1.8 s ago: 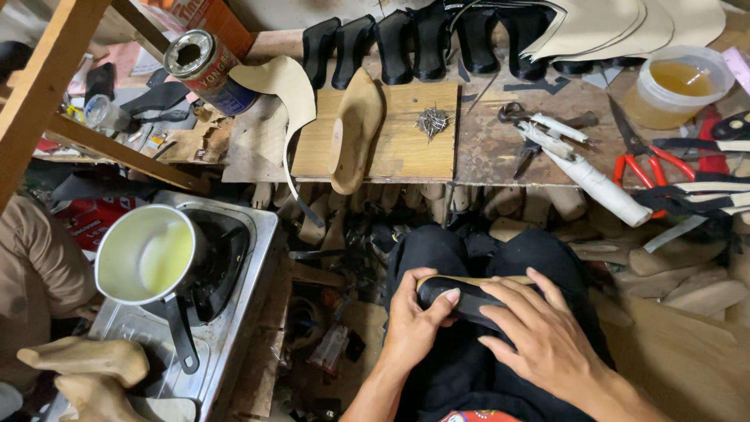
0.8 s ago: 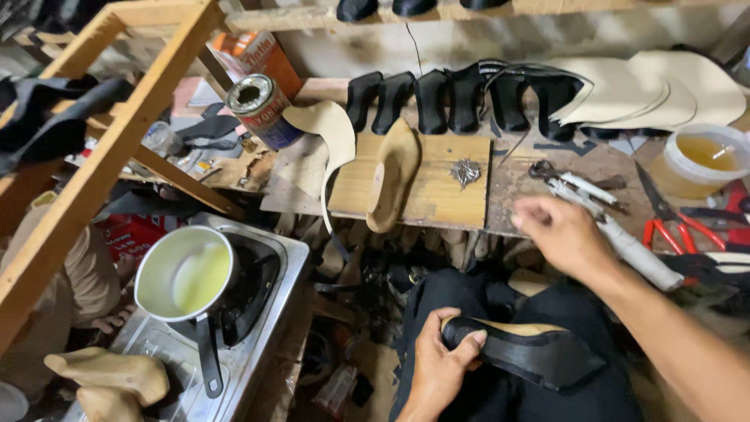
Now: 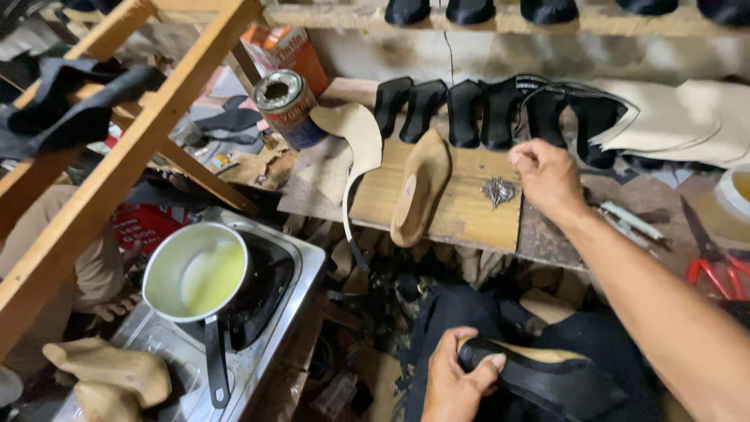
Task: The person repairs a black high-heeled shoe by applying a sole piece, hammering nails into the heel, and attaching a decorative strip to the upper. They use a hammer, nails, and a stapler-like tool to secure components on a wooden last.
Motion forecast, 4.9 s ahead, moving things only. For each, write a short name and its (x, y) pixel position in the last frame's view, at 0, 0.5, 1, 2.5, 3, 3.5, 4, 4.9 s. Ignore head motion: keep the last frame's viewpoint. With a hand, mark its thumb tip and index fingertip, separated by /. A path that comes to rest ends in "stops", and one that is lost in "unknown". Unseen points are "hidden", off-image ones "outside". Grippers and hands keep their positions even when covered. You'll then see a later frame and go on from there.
wooden shoe last with black sole: (539, 377) (531, 386) (541, 387) (499, 372) (488, 371) (486, 368) stops
small metal nail: (511, 158) (499, 344) (503, 293) (485, 364) (488, 370) stops
left hand: (501, 356)/(479, 335) (500, 363)/(476, 335) (504, 368)/(476, 338) (500, 368)/(469, 335) (508, 374)/(481, 339) (505, 372)/(480, 339) stops
right hand: (514, 155)/(512, 154) (511, 341)/(503, 329) (513, 306)/(509, 290) (494, 364)/(492, 356) (498, 375)/(494, 365) stops

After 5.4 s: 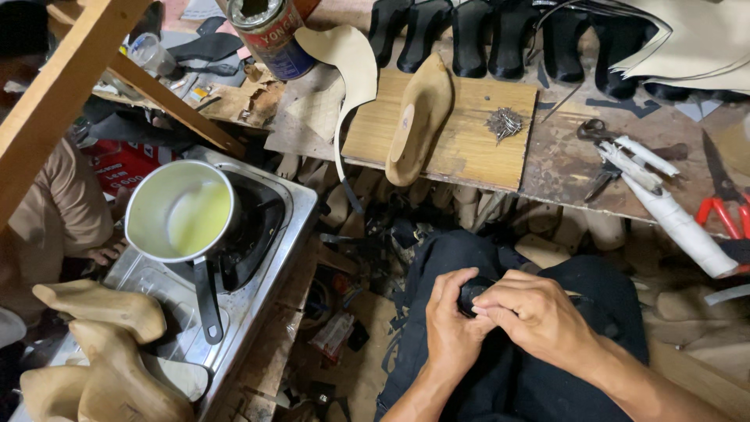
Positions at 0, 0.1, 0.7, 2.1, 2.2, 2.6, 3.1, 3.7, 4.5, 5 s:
wooden shoe last with black sole: (478, 297) (479, 295) (537, 315) (532, 317) (534, 318) (528, 317) (531, 317) (530, 316) (544, 318) (547, 305)
hammer with white-wrapped handle: (662, 211) (662, 211) (652, 203) (565, 348) (569, 350) (564, 349) (562, 353) (558, 359) (658, 195) (666, 217)
left hand: (501, 308)/(474, 272) (503, 309)/(474, 272) (497, 296)/(472, 269) (499, 295)/(476, 269) (502, 297)/(477, 268) (493, 342)/(492, 275) (492, 337)/(493, 280) (489, 336)/(491, 280) (494, 337)/(490, 276) (498, 348)/(472, 293)
right hand: (489, 310)/(482, 303) (490, 309)/(482, 302) (642, 237)/(676, 204) (557, 378)/(575, 336) (556, 376)/(579, 332) (549, 372)/(571, 328) (548, 380)/(570, 339) (548, 386)/(564, 341) (655, 230)/(682, 183) (621, 357)/(660, 313)

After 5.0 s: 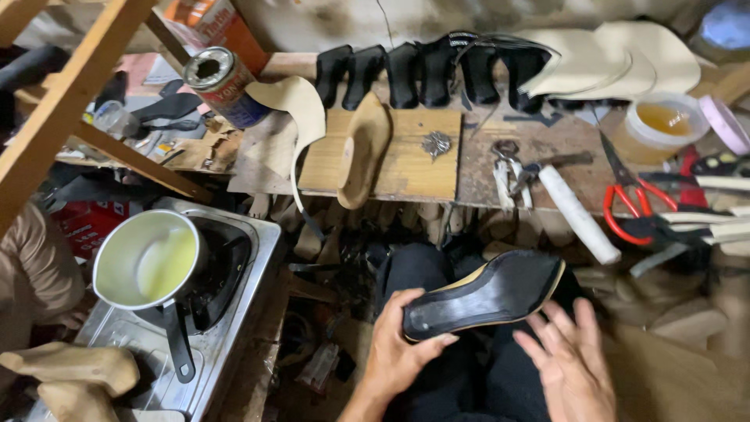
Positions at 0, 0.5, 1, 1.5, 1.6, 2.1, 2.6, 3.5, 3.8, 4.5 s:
wooden shoe last with black sole: (485, 297) (502, 355) (506, 365) (478, 356) (477, 350) (476, 334) (481, 327) (483, 323) stops
left hand: (448, 343)/(421, 296) (492, 382)/(470, 323) (501, 370)/(488, 324) (468, 338)/(464, 312) (464, 332)/(461, 310) (465, 325)/(461, 303) (469, 327)/(467, 304) stops
right hand: (554, 333)/(584, 289) (504, 383)/(532, 314) (505, 393)/(526, 322) (505, 344)/(506, 296) (510, 281)/(513, 260) (451, 136)/(450, 132) (431, 128)/(433, 125) (439, 148)/(434, 149) (434, 149)/(434, 147) (431, 127)/(434, 126)

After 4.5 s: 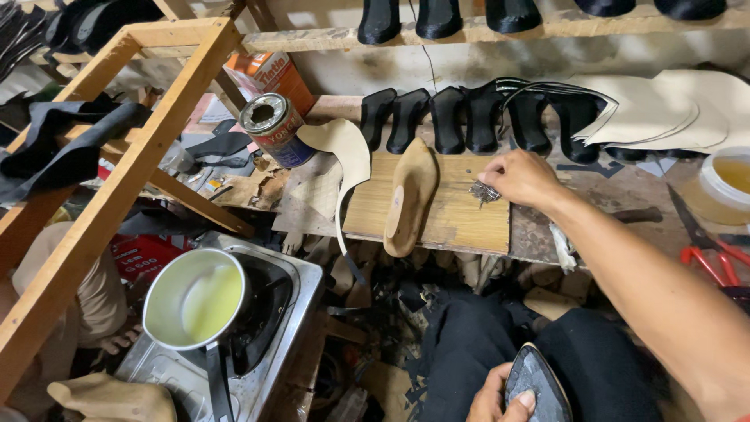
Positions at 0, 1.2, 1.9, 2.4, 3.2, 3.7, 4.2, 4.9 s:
wooden shoe last with black sole: (538, 392) (541, 394) (544, 385) (546, 393) (547, 391) (547, 390) (552, 405) outside
left hand: (527, 396)/(524, 370) (531, 396)/(528, 370) (532, 396)/(529, 368) (535, 397)/(534, 369) (535, 399)/(534, 370) (535, 399)/(533, 372) (541, 400)/(537, 370) (574, 412)/(561, 380)
right hand: (480, 178)/(483, 176) (500, 179)/(487, 172) (483, 201)/(483, 197) (487, 190)/(489, 186) (486, 179)/(489, 185) (481, 188)/(482, 179) (491, 193)/(488, 190) (571, 296)/(562, 293)

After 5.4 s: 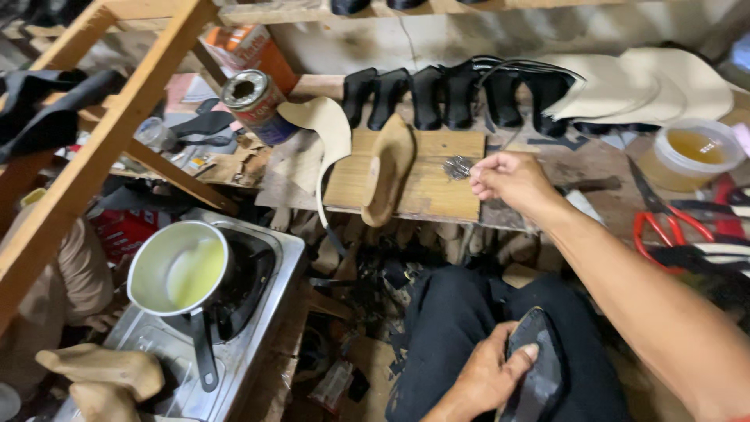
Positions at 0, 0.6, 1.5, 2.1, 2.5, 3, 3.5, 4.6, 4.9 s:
wooden shoe last with black sole: (534, 369) (531, 358) (529, 368) (534, 392) (534, 393) (539, 393) (538, 393) stops
hammer with white-wrapped handle: (582, 205) (582, 205) (582, 205) (582, 205) (582, 205) (582, 205) (582, 205) (582, 205) (598, 229)
small metal nail: hidden (468, 169) (514, 259) (561, 342) (568, 351) (556, 351) (545, 348) (537, 350) (537, 349)
left hand: (531, 350)/(523, 329) (530, 344)/(521, 326) (528, 345)/(522, 326) (538, 353)/(530, 334) (540, 354)/(534, 334) (547, 359)/(542, 333) (546, 365)/(538, 335) (535, 358)/(538, 350) (534, 356)/(538, 350)
right hand: (473, 169)/(469, 168) (477, 166)/(472, 157) (531, 269)/(518, 258) (577, 351)/(568, 340) (576, 358)/(575, 350) (568, 356)/(561, 355) (552, 352)/(546, 348) (550, 332)/(553, 331) (592, 252)/(606, 221)

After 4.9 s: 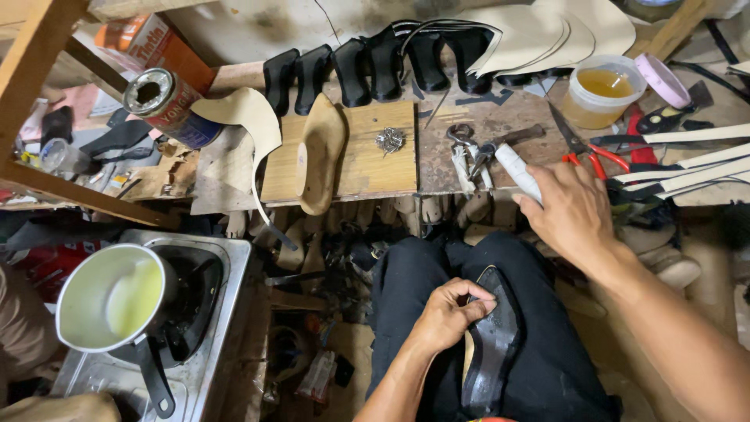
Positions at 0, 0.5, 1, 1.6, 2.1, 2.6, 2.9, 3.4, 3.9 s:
wooden shoe last with black sole: (492, 340) (491, 338) (490, 344) (490, 342) (489, 342) (488, 341) (487, 342) (480, 337) (466, 307)
hammer with white-wrapped handle: (524, 177) (561, 200) (567, 349) (557, 339) (580, 349) (579, 352) (558, 283) (504, 162) (516, 175)
left hand: (489, 308)/(491, 302) (487, 304)/(490, 299) (487, 306)/(490, 301) (485, 308)/(487, 304) (492, 328)/(487, 303) (494, 324)/(485, 284) (491, 326)/(481, 297) (481, 321)/(466, 272) (421, 294)/(398, 240)
right hand: (524, 200)/(533, 169) (564, 223)/(566, 183) (563, 367)/(570, 347) (556, 366)/(559, 335) (578, 371)/(583, 341) (570, 358)/(572, 331) (558, 306)/(563, 270) (511, 181)/(504, 150) (520, 329)/(499, 303)

